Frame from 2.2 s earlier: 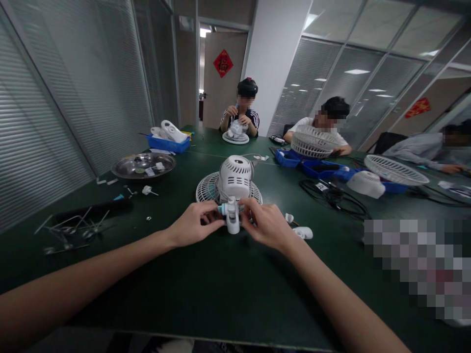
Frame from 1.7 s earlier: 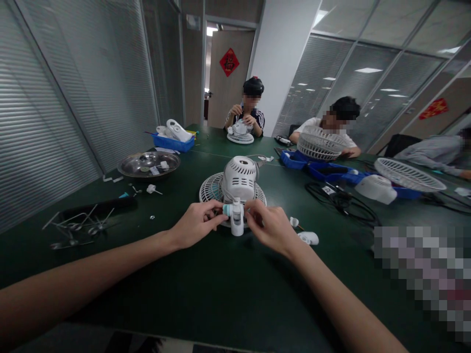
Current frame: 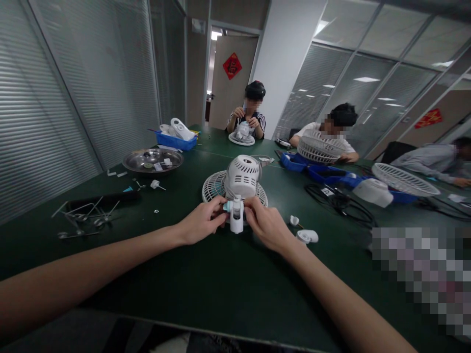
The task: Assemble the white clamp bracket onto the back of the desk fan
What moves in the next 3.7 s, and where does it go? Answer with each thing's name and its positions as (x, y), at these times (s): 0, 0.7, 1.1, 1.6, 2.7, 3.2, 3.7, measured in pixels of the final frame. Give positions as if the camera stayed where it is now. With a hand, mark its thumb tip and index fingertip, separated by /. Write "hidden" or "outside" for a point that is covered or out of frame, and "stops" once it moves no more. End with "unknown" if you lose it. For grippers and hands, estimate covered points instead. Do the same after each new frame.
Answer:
left hand: (231, 215)/(233, 209) (230, 210)/(229, 201) (228, 212)/(232, 205) (228, 217)/(231, 199) (227, 215)/(229, 202) (229, 204)/(230, 210) (229, 208)/(233, 203)

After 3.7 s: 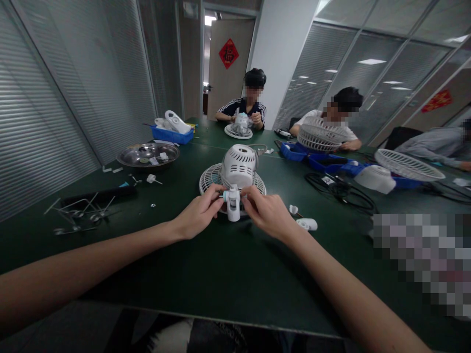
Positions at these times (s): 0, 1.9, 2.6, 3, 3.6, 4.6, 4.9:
white desk fan with teal-knobbed bracket: (237, 172) (242, 164) (260, 150) (261, 145) hidden (245, 127) (245, 127)
white desk fan with teal blades: (239, 126) (213, 134) (215, 136) (222, 143) (242, 162) (244, 184) (243, 186)
round teal cap: hidden (213, 117) (217, 121) (225, 127) (243, 140) (246, 153) (246, 147)
left hand: (225, 199)/(229, 194) (222, 141)/(206, 143) (221, 143)/(210, 144) unknown
right hand: (244, 201)/(243, 197) (230, 195)/(233, 174) (241, 164)/(246, 151) (248, 158)/(249, 146) unknown

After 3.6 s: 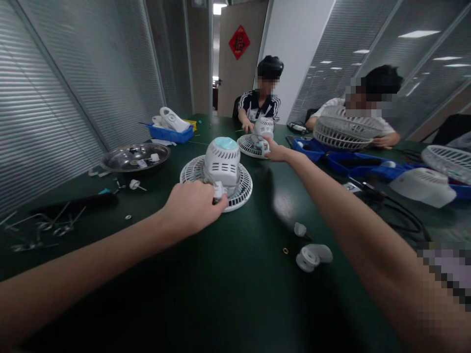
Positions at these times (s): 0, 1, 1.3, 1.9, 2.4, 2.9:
white desk fan with teal blades: (219, 174) (228, 202) (230, 202) (230, 204) (230, 206) (230, 216)
round teal cap: (224, 143) (219, 165) (217, 159) (234, 151) (250, 200) (214, 184)
left hand: (230, 197)/(209, 209) (198, 191)/(189, 164) (246, 161)/(241, 157) (239, 152)/(240, 159) (231, 151)/(235, 159) (210, 241)/(216, 200)

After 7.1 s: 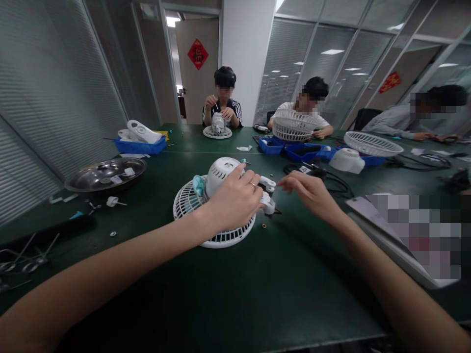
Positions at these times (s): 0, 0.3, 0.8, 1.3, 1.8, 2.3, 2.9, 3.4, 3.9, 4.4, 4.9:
white desk fan with teal blades: (217, 198) (217, 197) (217, 195) (217, 195) (218, 196) (218, 198) (210, 198) (210, 198) (209, 199) (208, 203) (206, 206)
white clamp bracket: (267, 203) (266, 200) (262, 195) (260, 202) (261, 201) (260, 214) (170, 202) (167, 200) (169, 202) (165, 202) (164, 204)
bolt with white knob: hidden hidden (280, 199) (267, 198) (265, 202) hidden hidden hidden hidden hidden hidden
small brass nut: (263, 226) (263, 226) (263, 226) (263, 226) (263, 226) (263, 227) (262, 228) (262, 228) (249, 199) hidden hidden
left hand: (266, 203)/(257, 190) (263, 199)/(255, 186) (261, 198)/(256, 186) (260, 196)/(254, 186) (260, 200)/(255, 188) (251, 224)/(253, 201) (185, 214)/(185, 172) (179, 211)/(176, 187) (181, 213)/(177, 191) (176, 215)/(177, 192) (173, 216)/(173, 198)
right hand: (283, 185)/(277, 191) (270, 208)/(268, 207) (276, 208)/(275, 194) (258, 213)/(261, 192) (255, 211)/(259, 198) (273, 229)/(264, 216) (260, 230)/(264, 226) (260, 230)/(266, 227) (248, 204)/(252, 198) (163, 200)/(164, 199) (163, 207)/(156, 196)

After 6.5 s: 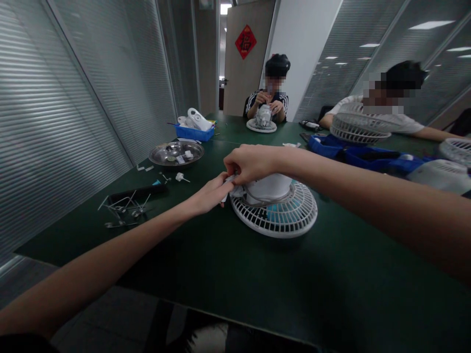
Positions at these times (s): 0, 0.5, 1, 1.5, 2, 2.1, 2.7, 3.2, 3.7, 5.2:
white desk fan with teal blades: (273, 195) (272, 190) (279, 190) (282, 191) (281, 189) (281, 188) (281, 187) (280, 188) (280, 188) (271, 189)
white clamp bracket: (228, 188) (234, 196) (242, 206) (265, 221) (265, 222) (264, 224) (253, 217) (258, 223) (267, 223) (230, 179)
bolt with white knob: hidden hidden hidden (255, 207) (254, 208) (254, 208) (245, 202) (249, 208) (255, 209) hidden
small brass nut: hidden hidden (251, 200) hidden hidden hidden (265, 206) hidden hidden hidden
left hand: (236, 185)/(237, 182) (238, 186)/(238, 185) (244, 184)/(244, 197) (254, 209)/(256, 199) (258, 219)/(259, 204) (258, 217)/(259, 208) (251, 193)/(250, 229) (253, 199)/(251, 233) (259, 209)/(259, 231) (238, 176)/(234, 170)
right hand: (236, 185)/(231, 177) (239, 188)/(228, 182) (298, 212)/(291, 203) (289, 223)/(279, 217) (291, 227)/(278, 215) (291, 227)/(277, 215) (282, 233)/(267, 210) (283, 237)/(271, 214) (286, 235)/(275, 213) (329, 179)/(328, 177)

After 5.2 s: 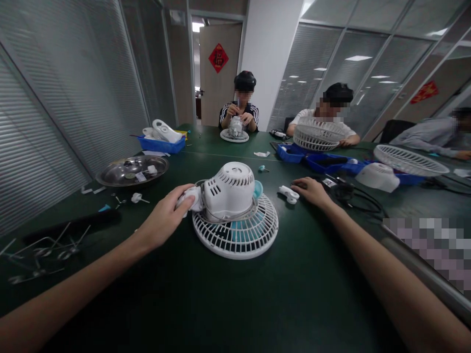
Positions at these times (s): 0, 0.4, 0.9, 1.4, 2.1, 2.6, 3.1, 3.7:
right hand: (293, 187)/(292, 185) (296, 186)/(296, 186) (298, 194)/(296, 191) (297, 196)/(295, 193) (303, 181)/(295, 184) (256, 170)/(256, 167) (281, 188)/(278, 188) (283, 196)/(282, 195)

